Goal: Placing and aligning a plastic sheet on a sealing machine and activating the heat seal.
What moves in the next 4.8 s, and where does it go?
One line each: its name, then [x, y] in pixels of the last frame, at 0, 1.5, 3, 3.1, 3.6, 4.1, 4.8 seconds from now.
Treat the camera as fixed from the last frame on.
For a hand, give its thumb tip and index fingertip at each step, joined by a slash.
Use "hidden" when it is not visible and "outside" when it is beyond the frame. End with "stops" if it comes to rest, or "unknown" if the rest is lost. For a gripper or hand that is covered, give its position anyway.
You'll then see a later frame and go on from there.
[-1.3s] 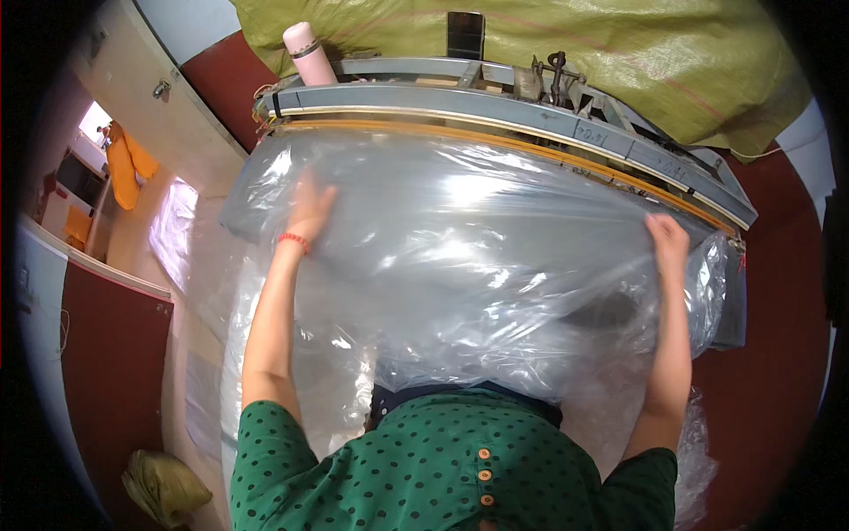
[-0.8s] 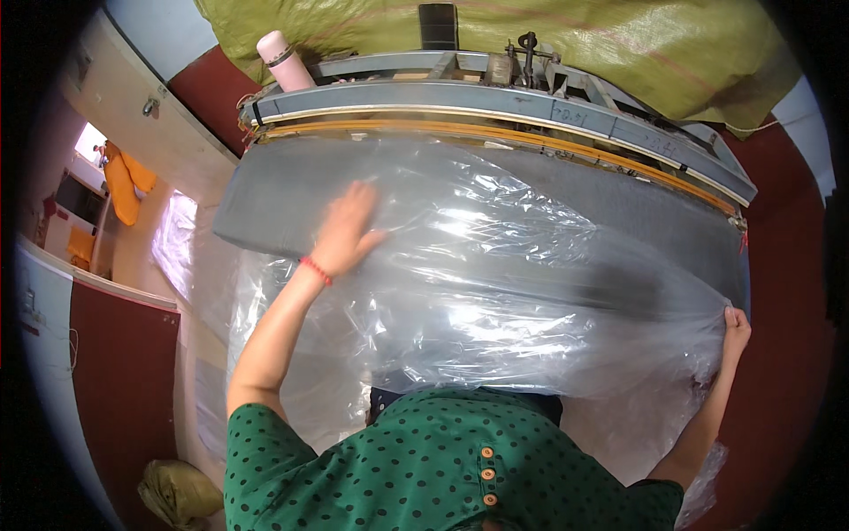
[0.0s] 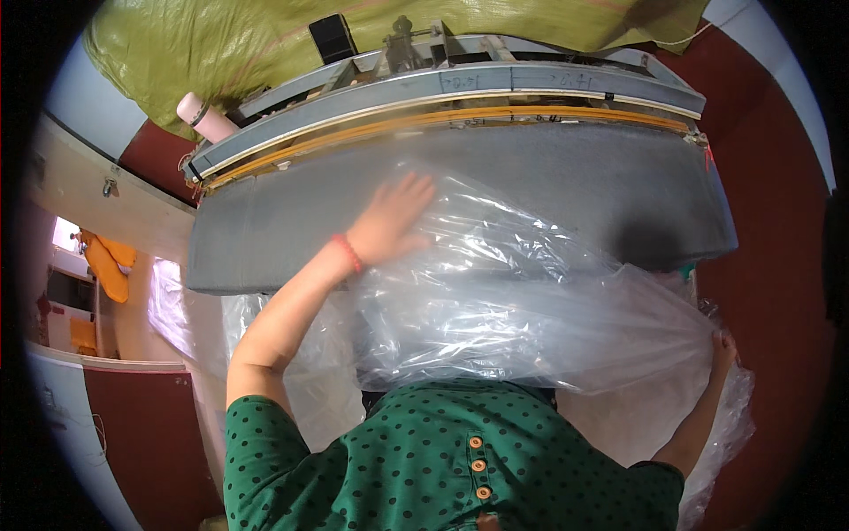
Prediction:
clear plastic sheet: [511, 303] [458, 227] [399, 293] [399, 292] [431, 298] [381, 236] [328, 273]
left hand: [429, 243]/[431, 189] [255, 162]/[257, 168] [400, 253]/[404, 225] [386, 244]/[367, 211] [261, 320]/[267, 320] [227, 229]/[202, 218] [173, 264]/[177, 264]
right hand: [716, 335]/[717, 341] [667, 122]/[672, 128] [374, 167]/[380, 137] [372, 153]/[378, 144] [686, 110]/[679, 115] [706, 169]/[711, 175] [729, 160]/[740, 176]

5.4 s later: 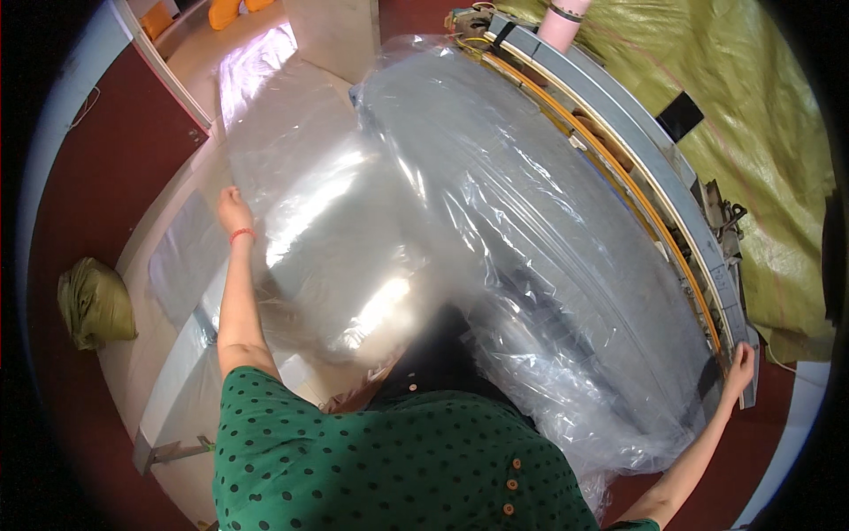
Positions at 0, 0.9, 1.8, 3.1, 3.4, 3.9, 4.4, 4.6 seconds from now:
clear plastic sheet: [471, 259] [451, 256] [603, 315] [633, 391] [648, 405] stops
left hand: [237, 191]/[236, 191] [227, 137]/[233, 137] [412, 270]/[430, 245] [685, 341]/[704, 300] [706, 339]/[703, 336] [694, 336]/[690, 333] [694, 343]/[689, 340] [684, 344]/[681, 341]
right hand: [742, 347]/[743, 347] [692, 274]/[694, 275] [815, 335]/[813, 281] [677, 388]/[682, 384] [719, 428]/[727, 430] [724, 391]/[726, 374] [731, 401]/[710, 378] [721, 392]/[716, 384]

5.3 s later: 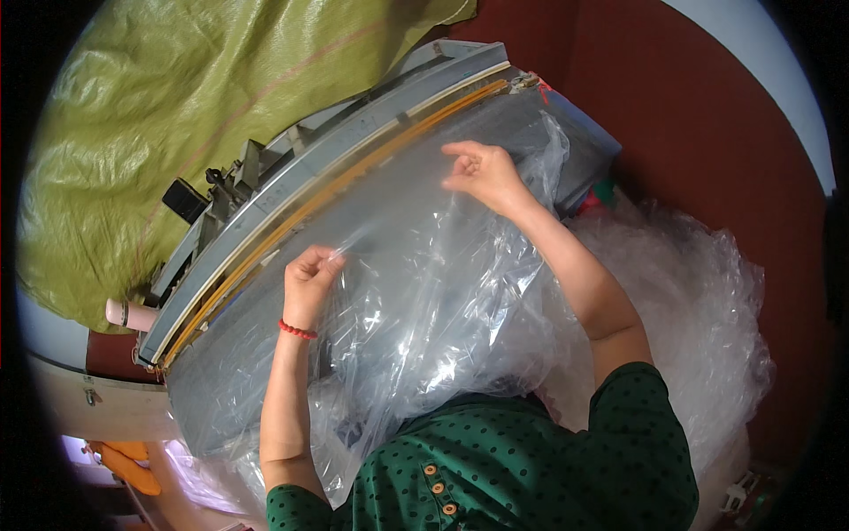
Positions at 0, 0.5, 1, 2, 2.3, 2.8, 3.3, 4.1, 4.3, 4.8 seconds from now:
clear plastic sheet: [424, 305] [448, 281] [422, 314] [366, 330] [358, 306] [351, 296] [308, 354] [355, 362] [336, 373] [340, 373]
left hand: [341, 260]/[342, 262] [344, 292]/[341, 295] [269, 376]/[264, 380] [196, 329]/[201, 328] [188, 334]/[194, 337] [182, 336]/[189, 339] [178, 371]/[176, 370] [233, 385]/[215, 372] [190, 393]/[191, 385] [237, 416]/[234, 416]
right hand: [449, 185]/[444, 153] [545, 129]/[555, 116] [548, 122]/[558, 125] [567, 80]/[565, 80] [468, 97]/[474, 99] [485, 94]/[493, 94] [319, 171]/[316, 153] [560, 125]/[572, 127] stops

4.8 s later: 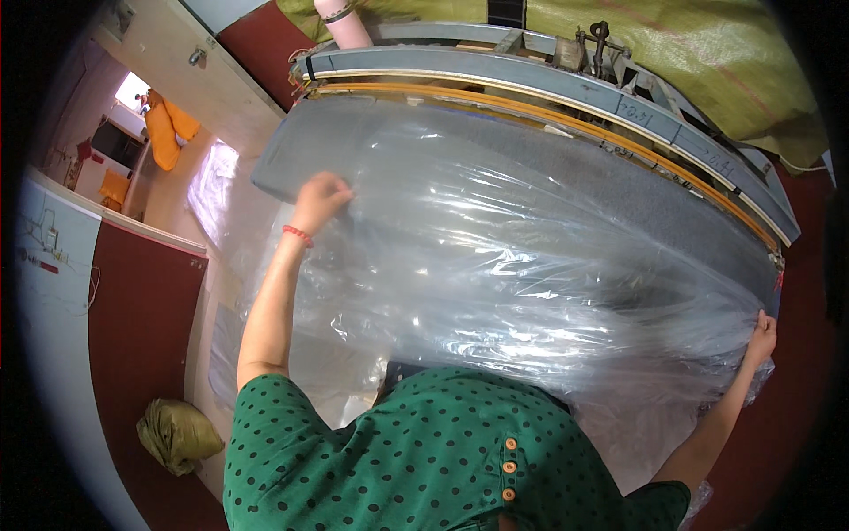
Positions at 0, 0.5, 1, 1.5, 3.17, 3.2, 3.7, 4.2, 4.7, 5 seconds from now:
clear plastic sheet: [497, 272] [518, 258] [538, 260] [564, 245] [537, 264] [534, 263] [548, 291] [518, 303] [526, 339] [472, 305]
left hand: [348, 196]/[344, 193] [389, 121]/[380, 121] [359, 102]/[366, 110] [348, 86]/[350, 95] [222, 173]/[222, 162] [221, 161]/[221, 146] [590, 151]/[578, 144] [511, 204]/[499, 201] [312, 321]/[319, 318] [191, 152]/[195, 147]
right hand: [764, 311]/[763, 321] [764, 314]/[763, 324] [776, 305]/[772, 303] [761, 231]/[760, 238] [691, 159]/[690, 130] [683, 152]/[682, 125] [663, 172]/[659, 137] [568, 144]/[560, 141] [767, 416]/[767, 414] [767, 381]/[764, 384]

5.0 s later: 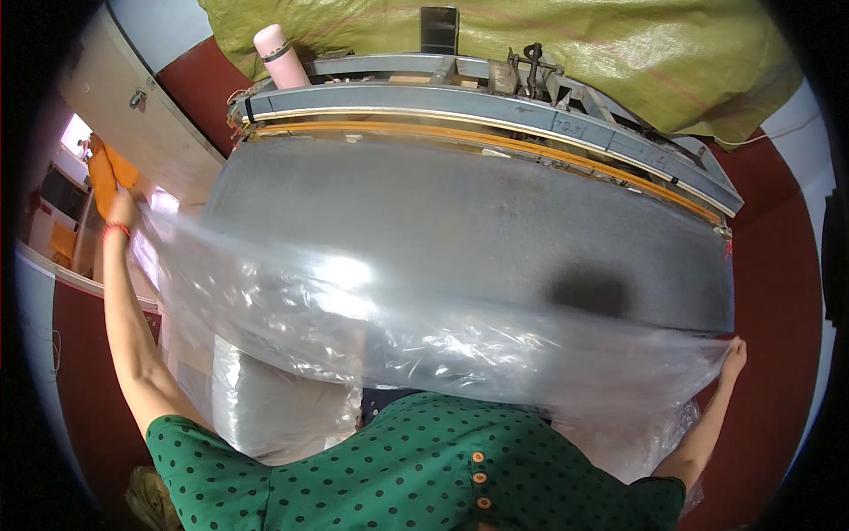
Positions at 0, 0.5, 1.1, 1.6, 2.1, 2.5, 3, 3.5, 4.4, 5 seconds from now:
clear plastic sheet: [438, 332] [435, 282] [543, 293] [548, 298] [564, 313] [571, 314] [580, 315] [572, 312] [460, 305] [446, 299]
left hand: [138, 205]/[140, 199] [223, 214]/[214, 196] [255, 131]/[249, 132] [644, 381]/[654, 364] [615, 401]/[630, 374] [609, 400]/[613, 400] [563, 380]/[571, 380] [520, 400]/[536, 395] [170, 254]/[178, 256] [171, 229]/[177, 231]
right hand: [737, 338]/[734, 342] [729, 289]/[729, 291] [729, 280]/[726, 287] [722, 276]/[716, 281] [724, 277]/[722, 281] [725, 277]/[722, 280] [726, 278]/[723, 280] [726, 279]/[723, 281] [733, 279]/[732, 282] [732, 278]/[732, 281]

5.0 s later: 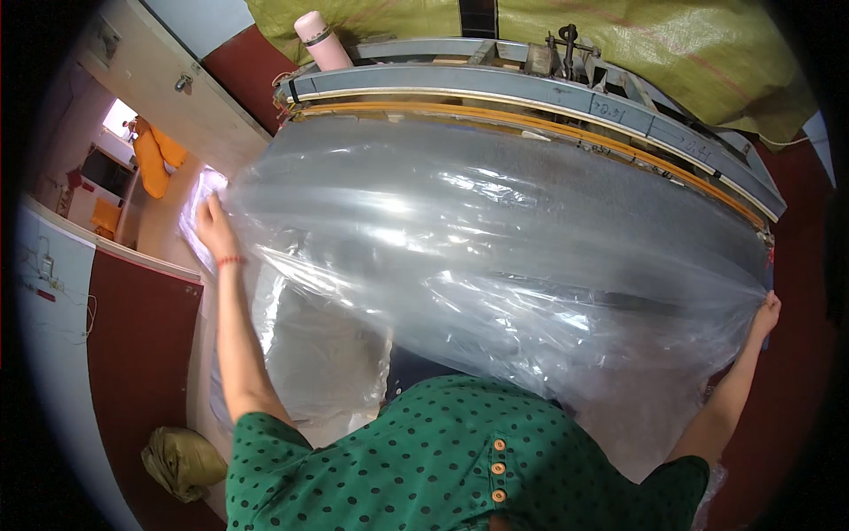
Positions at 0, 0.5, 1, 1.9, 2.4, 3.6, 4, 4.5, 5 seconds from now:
clear plastic sheet: [478, 279] [489, 273] [507, 275] [559, 234] [560, 239] [504, 289] [507, 329] [472, 239] [526, 267]
left hand: [214, 199]/[220, 202] [392, 198]/[395, 170] [384, 155]/[380, 144] [331, 105]/[331, 114] [321, 112]/[327, 111] [357, 307]/[365, 307] [281, 299]/[280, 288] [243, 119]/[230, 108] [287, 144]/[283, 139]
right hand: [772, 291]/[771, 294] [773, 303]/[773, 307] [782, 322]/[778, 320] [750, 214]/[751, 220] [759, 219]/[754, 221] [660, 203]/[662, 205] [792, 380]/[790, 392] [775, 315]/[773, 327] [772, 319]/[771, 326]

